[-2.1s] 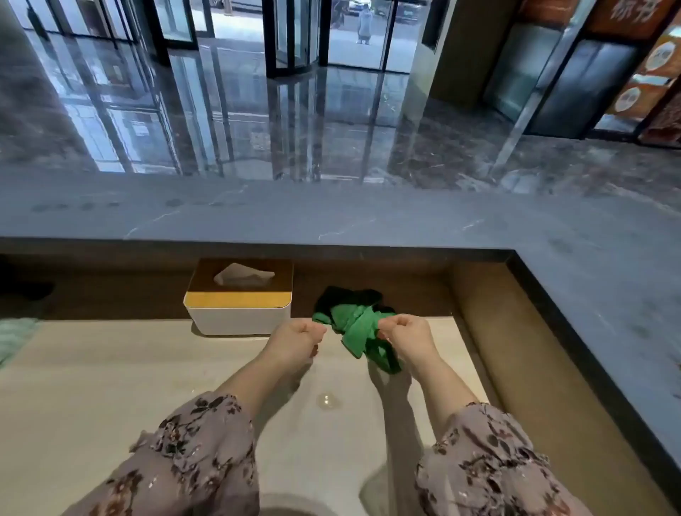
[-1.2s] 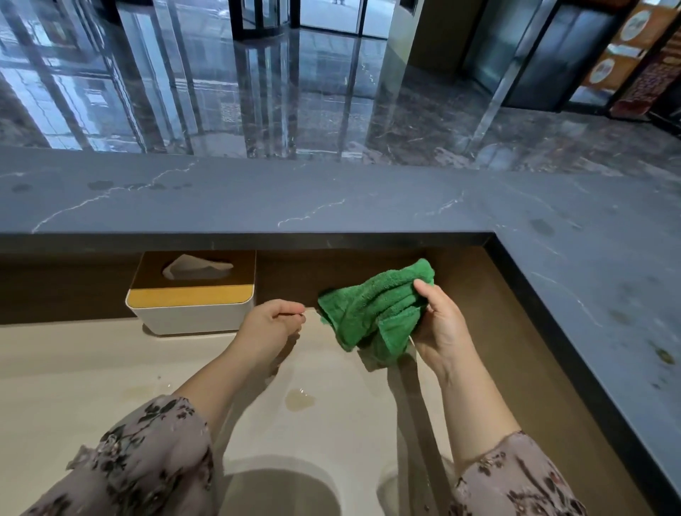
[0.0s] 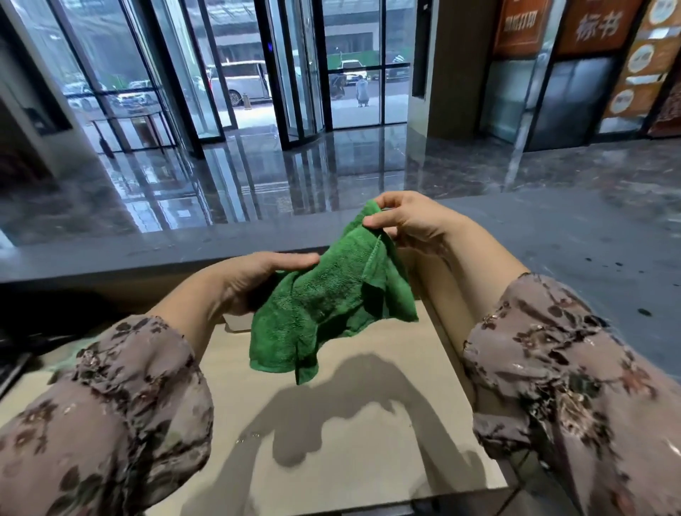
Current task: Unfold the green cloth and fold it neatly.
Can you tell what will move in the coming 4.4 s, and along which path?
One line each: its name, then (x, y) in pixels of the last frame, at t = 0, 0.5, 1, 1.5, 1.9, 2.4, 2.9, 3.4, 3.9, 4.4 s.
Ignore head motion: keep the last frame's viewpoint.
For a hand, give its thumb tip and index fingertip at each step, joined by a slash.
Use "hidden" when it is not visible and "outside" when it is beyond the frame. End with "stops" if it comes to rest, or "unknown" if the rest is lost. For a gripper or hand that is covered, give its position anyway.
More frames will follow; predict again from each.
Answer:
green cloth: (335, 293) (315, 317) (301, 320) (289, 314) (292, 303) (288, 307) (315, 295) (334, 300) (346, 306) (344, 289)
left hand: (325, 267)/(334, 281) (309, 252)/(325, 274) (286, 265)/(309, 280) (259, 258)/(278, 271) (251, 260)/(271, 266) (283, 259)/(294, 263) (276, 262)/(274, 265) (296, 279)/(292, 272) (330, 264)/(317, 275) (343, 262)/(339, 262)
right hand: (363, 225)/(369, 217) (377, 302)/(381, 307) (330, 299)/(327, 320) (341, 290)/(343, 291) (353, 268)/(350, 267) (325, 290)/(321, 306) (354, 269)/(360, 257) (374, 268)/(379, 271) (348, 250)/(363, 261) (367, 263)/(362, 290)

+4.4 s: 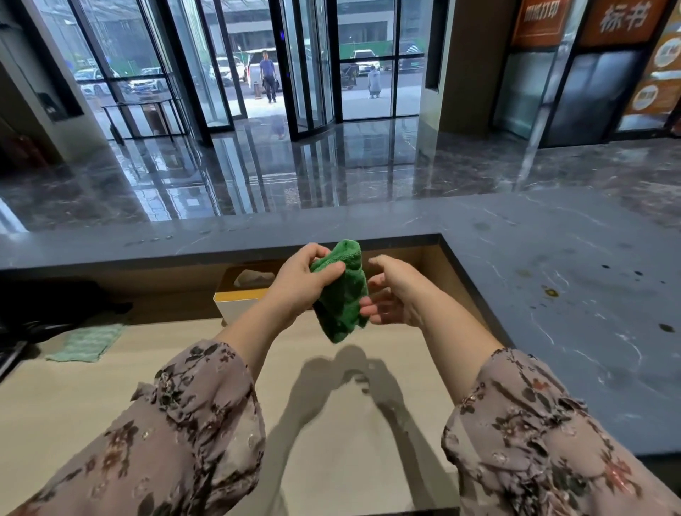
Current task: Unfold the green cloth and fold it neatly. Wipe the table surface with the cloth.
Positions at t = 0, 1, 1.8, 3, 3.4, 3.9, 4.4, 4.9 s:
green cloth: (342, 290) (372, 332) (433, 404) (397, 403) (398, 414) (282, 417) (309, 398) (210, 430)
left hand: (342, 262)/(337, 262) (352, 327)/(342, 306) (306, 458)/(295, 383) (297, 489)/(288, 418) (256, 483)/(252, 414) (198, 483)/(187, 414) (166, 491)/(184, 410) (149, 474)/(177, 403)
right hand: (368, 264)/(362, 292) (385, 326)/(381, 310) (417, 417)/(443, 391) (386, 417)/(400, 387) (375, 426)/(401, 403) (269, 443)/(289, 405) (287, 408)/(315, 387) (198, 466)/(215, 431)

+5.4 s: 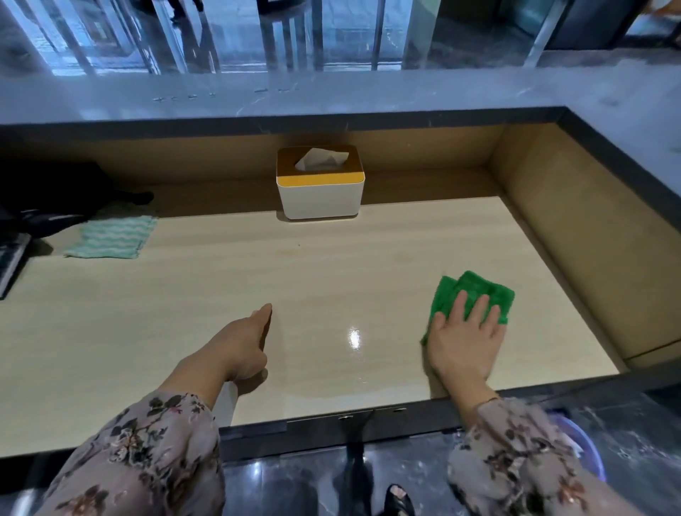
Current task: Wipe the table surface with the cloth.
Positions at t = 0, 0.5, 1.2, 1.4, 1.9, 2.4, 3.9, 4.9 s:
green cloth: (471, 297) (323, 277) (302, 246) (305, 253) (490, 229) (387, 199) (494, 210) (336, 316)
left hand: (257, 361)/(266, 300) (258, 322)/(266, 314) (298, 311)/(286, 272) (297, 310)/(279, 269) (337, 289)/(327, 263) (362, 263)/(346, 221) (359, 270)/(341, 222) (174, 347)/(177, 307)
right hand: (441, 312)/(465, 290) (323, 299)/(317, 270) (287, 267)/(290, 239) (306, 273)/(298, 247) (471, 243)/(485, 225) (376, 208)/(370, 192) (484, 217)/(486, 204) (306, 337)/(328, 317)

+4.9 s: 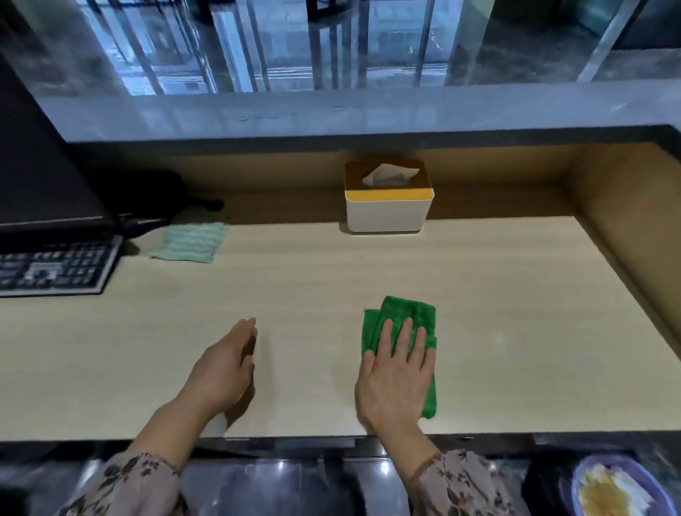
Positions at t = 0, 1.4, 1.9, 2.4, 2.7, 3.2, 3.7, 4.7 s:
green cloth: (401, 335) (266, 272) (259, 307) (265, 236) (297, 249) (254, 220) (315, 240) (373, 293)
left hand: (248, 354)/(250, 315) (182, 371)/(185, 334) (235, 354)/(198, 333) (250, 332)/(222, 277) (252, 330)/(226, 262) (251, 332)/(237, 264) (250, 339)/(239, 274) (252, 327)/(243, 306)
right hand: (371, 354)/(391, 334) (259, 292)/(260, 265) (247, 348)/(254, 324) (260, 248)/(257, 227) (282, 270)/(287, 249) (248, 233)/(244, 215) (301, 256)/(307, 235) (353, 312)/(365, 287)

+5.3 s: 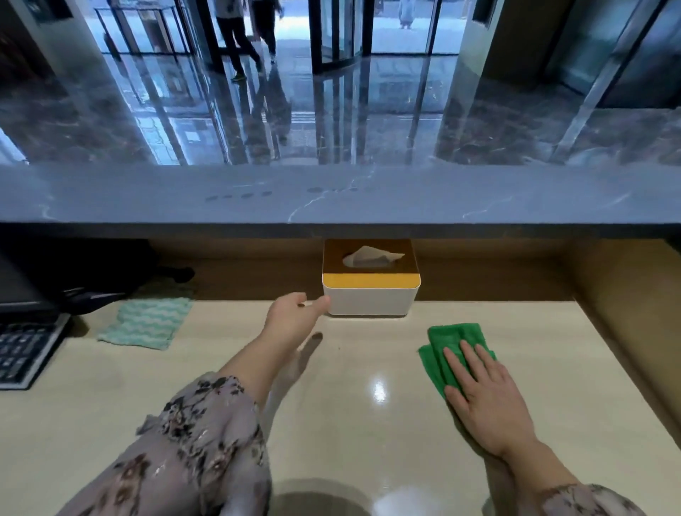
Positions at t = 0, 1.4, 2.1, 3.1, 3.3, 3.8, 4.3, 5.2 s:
green cloth: (454, 351) (474, 335) (313, 296) (331, 309) (357, 304) (472, 316) (335, 394) (390, 462)
white tissue box with yellow lid: (370, 278) (228, 335) (226, 342) stops
left hand: (332, 292)/(304, 293) (202, 327)/(168, 349) (167, 394)/(170, 414) (331, 423)/(332, 354) (333, 424)/(339, 355) (330, 422)/(338, 356) (306, 449)/(307, 386) (276, 455)/(290, 393)
right hand: (448, 381)/(453, 361) (448, 347)/(465, 321) (298, 312)/(297, 288) (318, 324)/(318, 298) (354, 321)/(347, 296) (452, 322)/(463, 301) (312, 433)/(319, 387) (350, 477)/(387, 437)

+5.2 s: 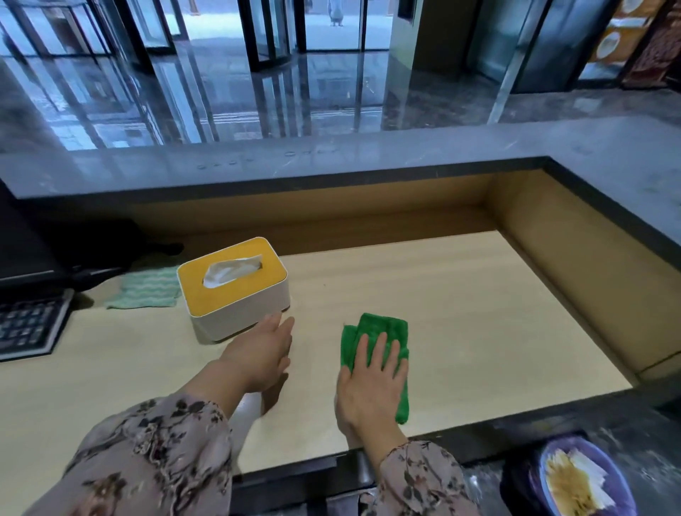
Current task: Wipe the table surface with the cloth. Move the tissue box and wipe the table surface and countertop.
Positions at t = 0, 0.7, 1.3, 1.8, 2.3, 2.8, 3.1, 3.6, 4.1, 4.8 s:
green cloth: (376, 345) (325, 350) (340, 143) (327, 145) (192, 156) (281, 146) (295, 141) (70, 163) (118, 157) (273, 147)
left hand: (290, 350)/(293, 309) (279, 298)/(283, 248) (232, 212)/(211, 165) (201, 203)/(176, 163) (178, 205)/(179, 167) (174, 205)/(173, 161) (155, 193)/(140, 158) (66, 172)/(43, 159) (84, 177)/(66, 164) (109, 184)/(94, 172)
right hand: (348, 360)/(371, 330) (324, 331)/(316, 336) (346, 120)/(334, 117) (320, 141)/(327, 128) (181, 159)/(185, 142) (274, 140)/(278, 128) (281, 142)/(294, 130) (63, 182)/(57, 160) (107, 154)/(111, 141) (258, 145)/(275, 134)

